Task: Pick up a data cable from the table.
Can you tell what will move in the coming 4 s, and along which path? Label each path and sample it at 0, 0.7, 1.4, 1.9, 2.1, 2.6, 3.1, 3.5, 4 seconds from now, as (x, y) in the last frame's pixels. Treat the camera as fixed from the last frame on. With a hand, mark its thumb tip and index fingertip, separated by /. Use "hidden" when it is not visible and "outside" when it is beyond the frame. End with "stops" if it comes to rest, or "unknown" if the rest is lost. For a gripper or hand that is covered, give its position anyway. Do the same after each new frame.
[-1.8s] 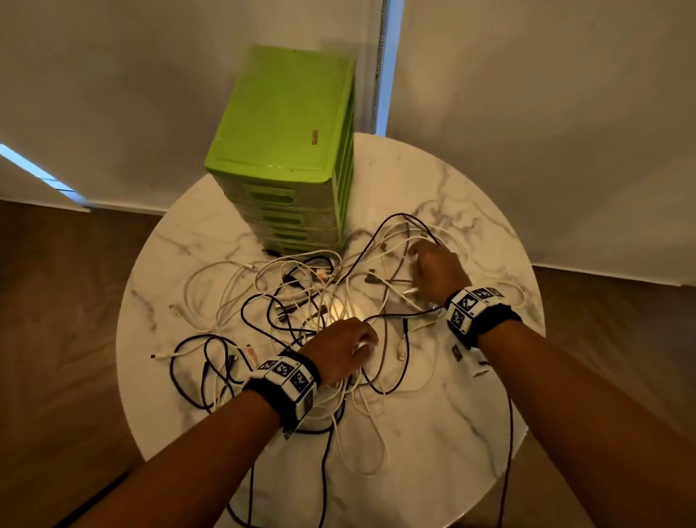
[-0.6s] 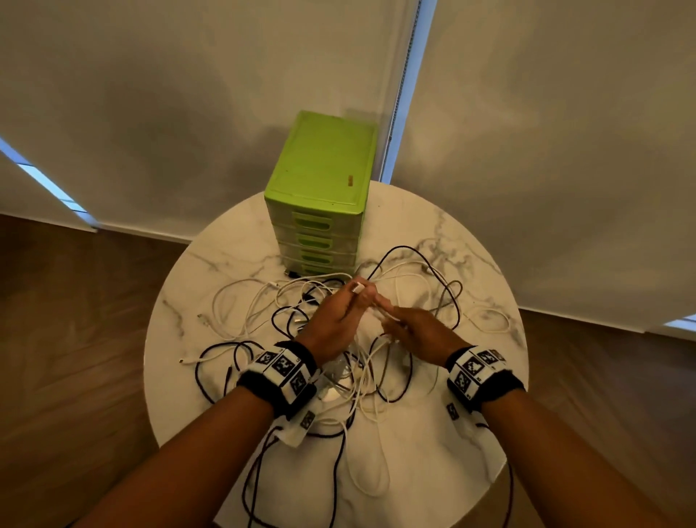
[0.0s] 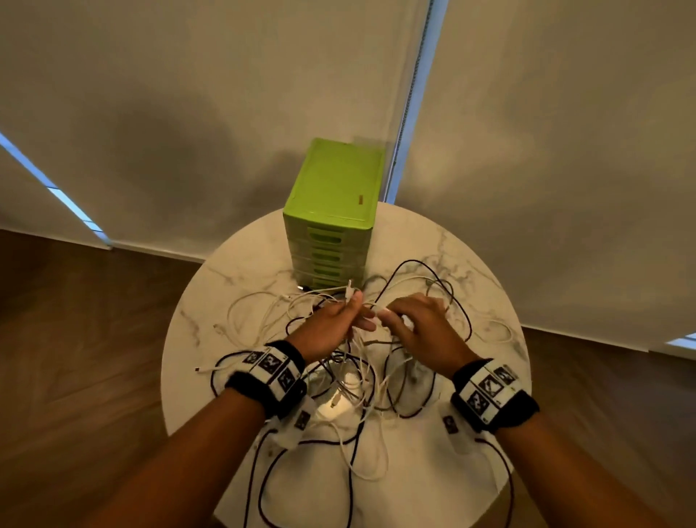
bunch of white USB data cables: (368, 309) (317, 304) (286, 273) (343, 314) (393, 322) (461, 412) (417, 381) (401, 338) (415, 336)
left hand: (360, 291)/(376, 318) (301, 265)/(310, 298) (239, 210)/(258, 235) (345, 302)/(353, 315) (407, 301)/(412, 321) (477, 404)/(472, 424) (432, 342)/(438, 366) (408, 301)/(420, 326) (429, 282)/(438, 294)
right hand: (381, 310)/(385, 324) (374, 329)/(385, 356) (362, 392)/(376, 417) (385, 313)/(376, 334) (455, 373)/(449, 390) (445, 442)/(450, 420) (455, 443)/(464, 408) (489, 383)/(476, 387) (474, 385)/(463, 382)

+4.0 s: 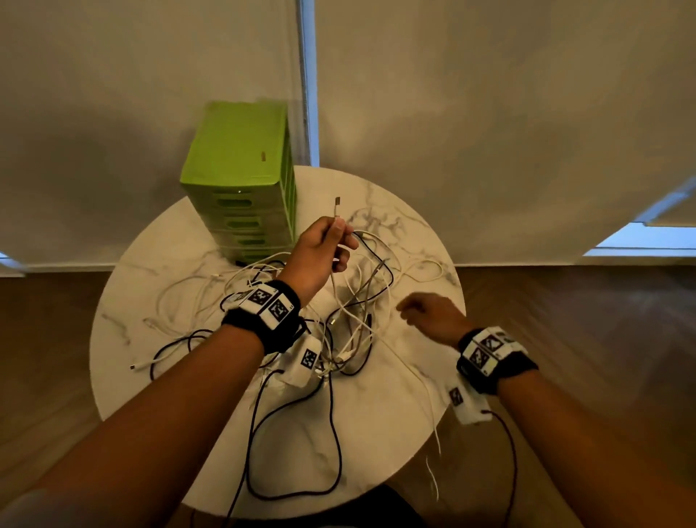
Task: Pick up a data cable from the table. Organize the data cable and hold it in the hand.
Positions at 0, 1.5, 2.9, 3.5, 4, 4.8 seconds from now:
bunch of white USB data cables: (336, 278) (326, 277) (279, 271) (233, 251) (270, 264) (217, 241)
left hand: (339, 222)/(349, 233) (314, 247)/(334, 257) (264, 231)/(306, 266) (186, 188)/(198, 217) (262, 237)/(288, 261) (187, 193)/(197, 203)
right hand: (406, 315)/(396, 315) (354, 255)/(355, 271) (283, 283)/(277, 293) (338, 300)/(338, 318) (276, 265)/(271, 280) (337, 269)/(345, 289)

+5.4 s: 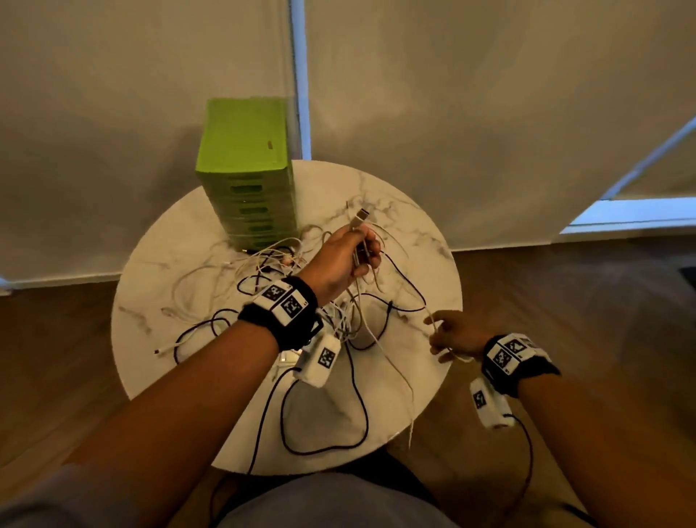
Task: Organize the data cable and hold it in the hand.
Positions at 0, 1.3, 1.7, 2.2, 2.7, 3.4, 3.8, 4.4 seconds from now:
bunch of white USB data cables: (360, 278) (331, 271) (331, 274) (323, 281) (364, 260) (346, 288) (355, 275) (356, 274)
left hand: (360, 227)/(370, 238) (320, 238)/(331, 254) (313, 240)/(319, 262) (321, 243)/(314, 260) (345, 230)/(344, 237) (346, 256)/(339, 269) (355, 248)/(351, 260) (348, 252)/(352, 263)
right hand: (431, 343)/(425, 328) (338, 284)/(332, 283) (397, 303)/(392, 316) (313, 322)/(323, 341) (389, 321)/(392, 297) (414, 313)/(419, 332) (386, 284)/(389, 295) (415, 287)/(409, 293)

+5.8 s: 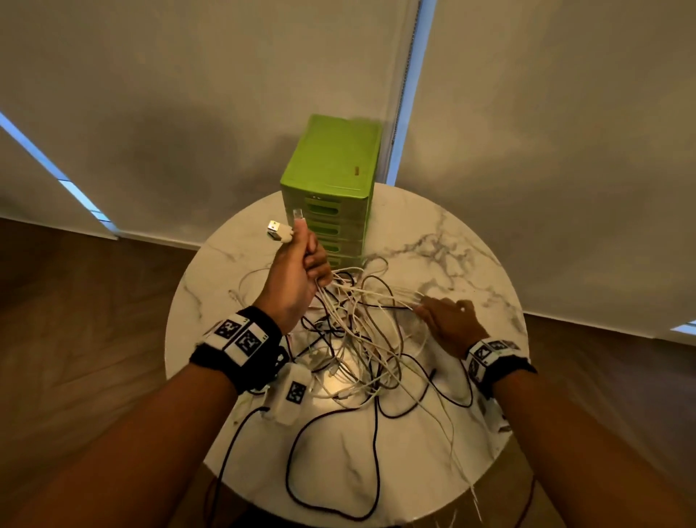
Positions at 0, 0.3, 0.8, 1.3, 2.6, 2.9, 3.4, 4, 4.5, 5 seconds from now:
bunch of white USB data cables: (323, 285) (342, 284) (317, 278) (309, 277) (399, 308) (423, 374) (401, 358) (384, 337) (388, 329) (376, 319)
left hand: (297, 221)/(310, 255) (328, 248)/(350, 284) (298, 227)/(306, 261) (300, 252)/(315, 285) (417, 266)/(414, 291) (457, 345)/(447, 371) (423, 309)/(429, 341) (398, 285)/(408, 318) (411, 288)/(421, 316) (408, 300)/(406, 290)
right hand: (418, 309)/(415, 310) (380, 260)/(382, 281) (366, 306)/(367, 327) (320, 261)/(321, 280) (444, 389)/(440, 404) (438, 437)/(473, 399) (494, 427)/(490, 424) (467, 360)/(459, 371) (376, 338)/(373, 317) (377, 323)/(360, 323)

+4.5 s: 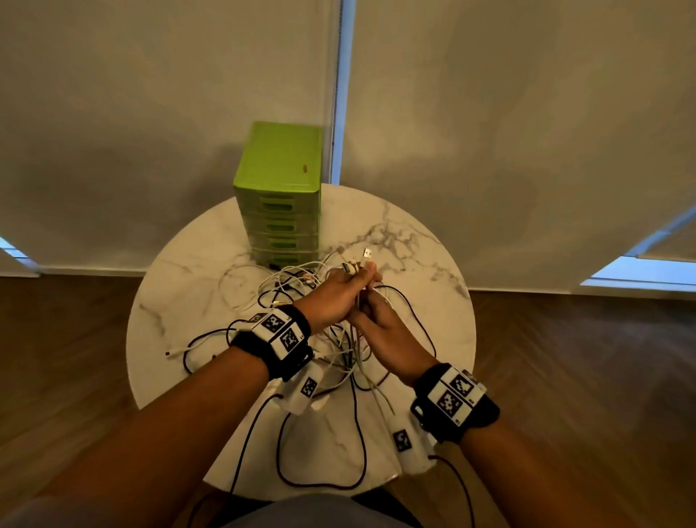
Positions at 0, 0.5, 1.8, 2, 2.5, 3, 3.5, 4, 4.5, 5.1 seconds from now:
bunch of white USB data cables: (357, 299) (345, 291) (395, 300) (394, 308) (350, 298) (344, 307) (347, 310) (350, 298) (357, 295) (339, 306)
left hand: (371, 259)/(383, 285) (370, 270)/(367, 263) (380, 265)/(378, 257) (393, 278)/(412, 287) (348, 252)/(342, 267) (349, 263)/(340, 277) (348, 271)/(343, 287) (348, 272)/(346, 282) (349, 276)/(350, 279) (334, 265)/(350, 278)
right hand: (347, 307)/(342, 291) (347, 294)/(332, 297) (396, 288)/(388, 310) (391, 296)/(383, 320) (375, 360)/(384, 350) (396, 317)/(389, 318) (383, 312)/(380, 309) (375, 229)/(373, 231) (374, 268)/(373, 269) (360, 321)/(363, 316)

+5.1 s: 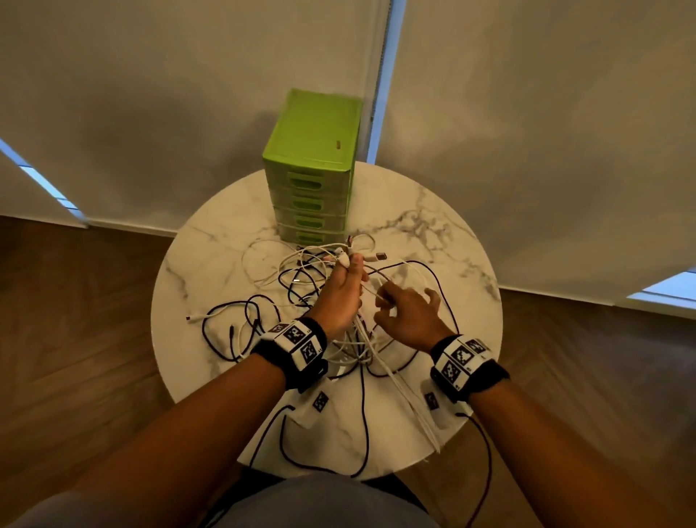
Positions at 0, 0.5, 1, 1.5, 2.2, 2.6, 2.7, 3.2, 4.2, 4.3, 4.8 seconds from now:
bunch of white USB data cables: (357, 294) (278, 253) (321, 258) (310, 256) (313, 245) (299, 232) (286, 227) (318, 252) (378, 263) (386, 263) (412, 325)
left hand: (356, 251)/(371, 266) (240, 191)/(266, 214) (311, 220)/(333, 243) (304, 210)/(313, 225) (310, 207)/(325, 228) (289, 194)/(302, 206) (271, 187)/(290, 189) (312, 217)/(329, 245) (402, 225)/(405, 223) (402, 221)/(411, 232) (440, 300)/(437, 305)
right hand: (377, 312)/(381, 307) (380, 279)/(378, 286) (331, 254)/(320, 266) (350, 274)/(351, 301) (325, 239)/(314, 258) (342, 275)/(347, 301) (355, 278)/(354, 300) (335, 227)/(336, 247) (416, 271)/(415, 285) (458, 281)/(448, 296) (436, 382)/(452, 354)

